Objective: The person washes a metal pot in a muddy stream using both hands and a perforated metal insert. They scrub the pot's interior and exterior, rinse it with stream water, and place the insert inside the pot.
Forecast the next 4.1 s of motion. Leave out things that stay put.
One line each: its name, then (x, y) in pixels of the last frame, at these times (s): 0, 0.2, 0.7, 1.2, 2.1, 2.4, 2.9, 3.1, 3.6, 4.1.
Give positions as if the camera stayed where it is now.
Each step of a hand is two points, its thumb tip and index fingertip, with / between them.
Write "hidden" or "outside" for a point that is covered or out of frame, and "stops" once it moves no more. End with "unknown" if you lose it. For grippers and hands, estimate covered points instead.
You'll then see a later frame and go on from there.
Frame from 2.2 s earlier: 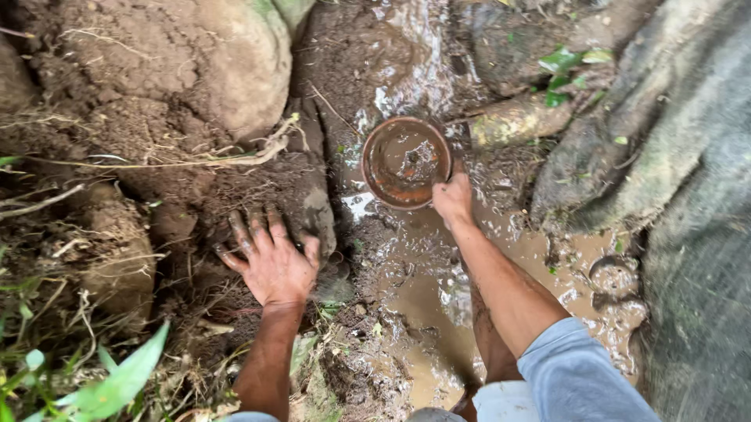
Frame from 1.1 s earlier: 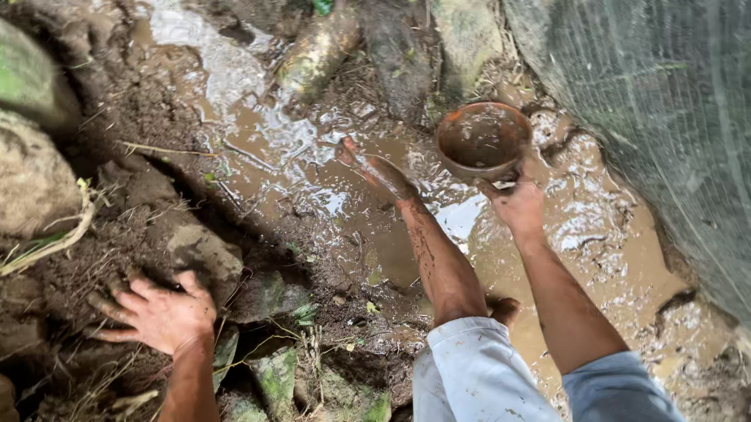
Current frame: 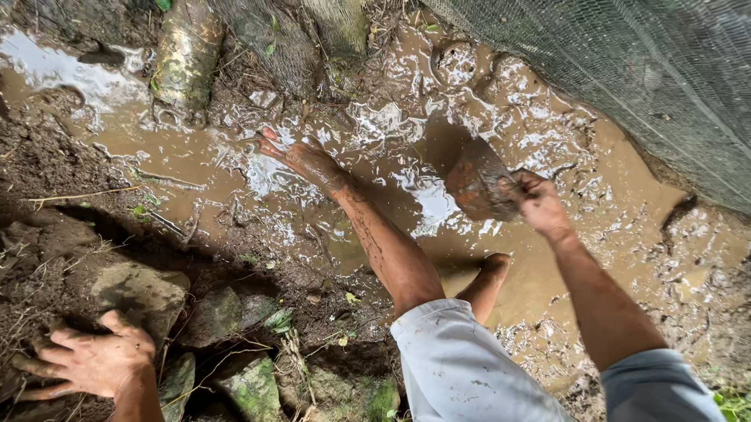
orange-brown plastic pot: (483, 182) (515, 161) (554, 132) (565, 124) (558, 122) (569, 121) stops
left hand: (107, 304)/(76, 335) (112, 311)/(76, 340) (100, 313)/(59, 337) (105, 303)/(73, 336) (117, 309)/(63, 323) (117, 306)/(62, 319) (114, 308)/(81, 318) (159, 310)/(137, 322) (139, 306)/(119, 316) (120, 316)/(107, 317)
right hand: (508, 196)/(501, 187) (550, 160)/(546, 155) (531, 156)/(594, 137) (547, 149)/(552, 139) (509, 153)/(540, 134) (322, 119)/(313, 95) outside outside outside outside

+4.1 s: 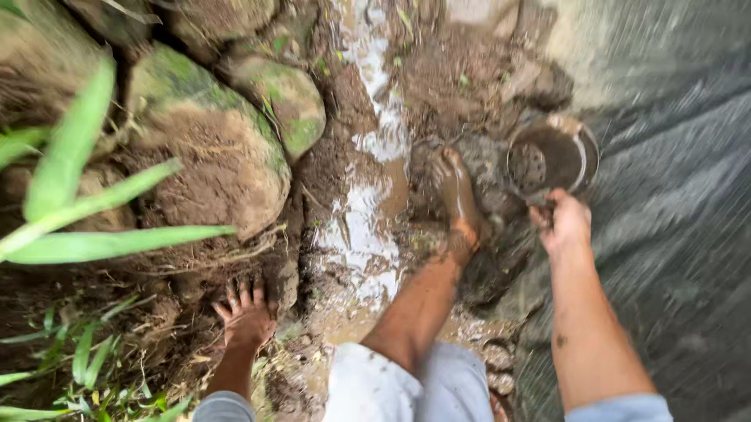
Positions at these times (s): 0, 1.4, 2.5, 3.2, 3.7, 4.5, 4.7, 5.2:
black pot with perforated bottom: (552, 161) (373, 110) (364, 148) (370, 126) (377, 120) stops
left hand: (274, 303)/(256, 280) (325, 98)/(325, 113) (306, 136)/(305, 125) (312, 112)/(308, 108) (321, 110)/(315, 105) (326, 129)/(314, 109) (323, 122)/(313, 110) (319, 116)/(310, 102)
right hand: (554, 193)/(549, 193) outside outside outside outside outside outside outside

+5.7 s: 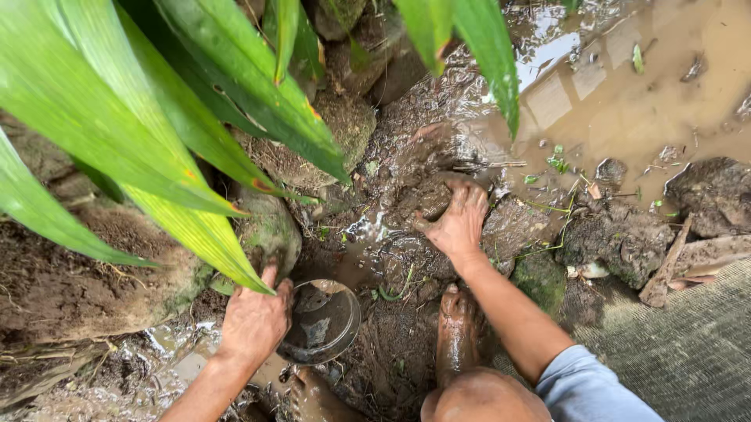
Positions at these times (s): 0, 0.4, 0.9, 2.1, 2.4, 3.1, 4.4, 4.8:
left hand: (276, 303)/(282, 280) (281, 300)/(282, 279) (285, 294)/(280, 281) (290, 288)/(284, 276) (287, 293)/(284, 277) (271, 299)/(288, 265) (281, 299)/(283, 279) (290, 294)/(289, 266)
right hand: (413, 218)/(456, 178) (446, 210)/(430, 162) (462, 214)/(433, 189) outside (705, 160)/(716, 148) (388, 209)/(406, 167) (457, 272)/(475, 270) (436, 271)/(450, 229)

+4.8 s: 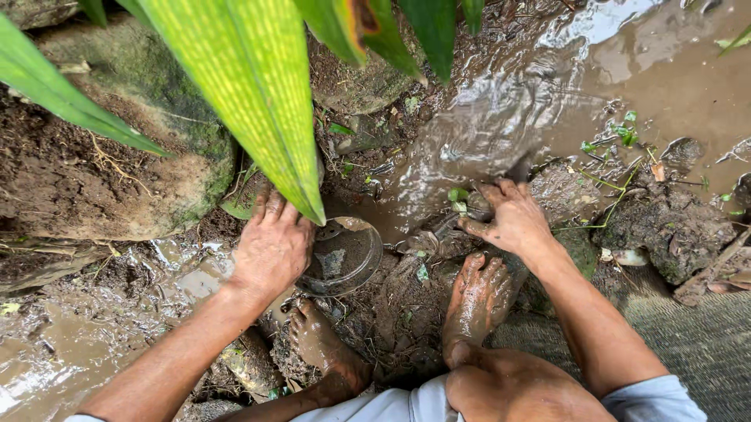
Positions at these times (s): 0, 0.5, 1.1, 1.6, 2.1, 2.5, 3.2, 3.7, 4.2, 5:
black pot with perforated bottom: (340, 256) (384, 230) (507, 147) outside (659, 75) (625, 82) (545, 107) (475, 151) (472, 157) (476, 146)
left hand: (307, 229)/(308, 199) (330, 221)/(330, 221) (460, 147)/(446, 154) (351, 213)/(332, 207) (457, 195)/(445, 161) (454, 199)/(448, 197) (439, 209)/(434, 204) (352, 212)/(311, 205) (366, 194)/(321, 187) (358, 197)/(326, 188)
right hand: (461, 230)/(484, 188) (447, 193)/(458, 155) (569, 163)/(582, 103) (714, 40)/outside (600, 118)/(690, 61) (555, 128)/(647, 71) (499, 166)/(558, 100) (434, 202)/(484, 144) (432, 207)/(479, 150) (385, 229)/(369, 218)

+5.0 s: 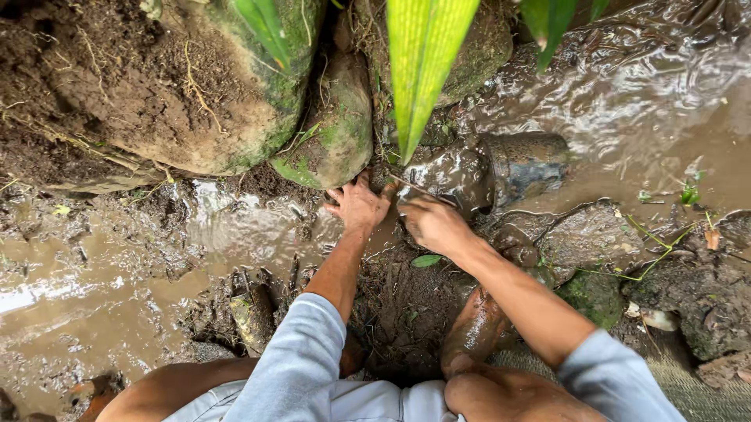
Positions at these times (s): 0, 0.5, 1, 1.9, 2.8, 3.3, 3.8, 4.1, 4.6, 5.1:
black pot with perforated bottom: (523, 166) (523, 166) (523, 166) (524, 160) (494, 180) outside outside outside outside outside
left hand: (394, 187)/(366, 172) (384, 198)/(367, 179) (377, 208)/(367, 176) (371, 194)/(334, 180) (329, 193)/(296, 185) (340, 183)/(312, 176) (343, 182)/(308, 188) (347, 184)/(306, 188) (406, 202)/(369, 174) (508, 134)/(509, 84)
right hand: (412, 225)/(400, 210) (404, 219)/(401, 172) (400, 219)/(402, 176) (482, 187)/(552, 145) (536, 205)/(553, 171) outside (750, 361)/outside outside outside (746, 128)/outside

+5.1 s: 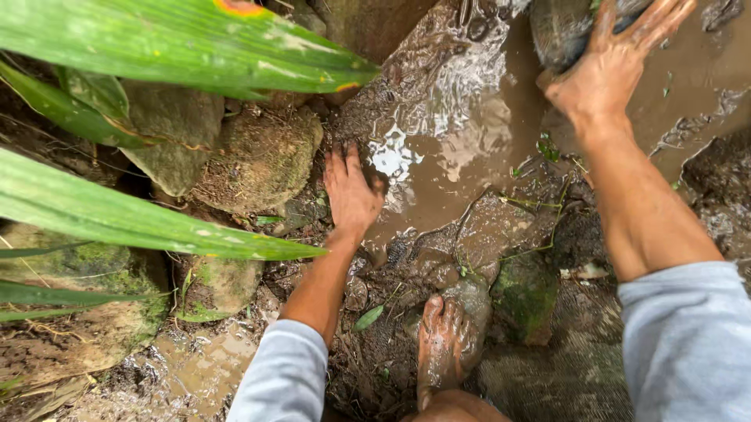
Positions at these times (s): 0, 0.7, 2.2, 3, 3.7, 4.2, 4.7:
black pot with perforated bottom: (583, 26) (511, 109) (411, 144) (430, 105) (494, 48) (467, 136) (413, 178)
left hand: (371, 180)/(346, 142) (365, 166)/(335, 128) (364, 209)/(349, 175) (368, 174)/(349, 132) (369, 177)/(347, 144) (388, 196)/(363, 165) (380, 192)/(399, 186)
right hand: (556, 79)/outside (466, 148)/(544, 90) (420, 213)/(404, 160) (426, 161)/(395, 132) (464, 124)/(464, 60) (453, 195)/(459, 136) (422, 232)/(410, 167)

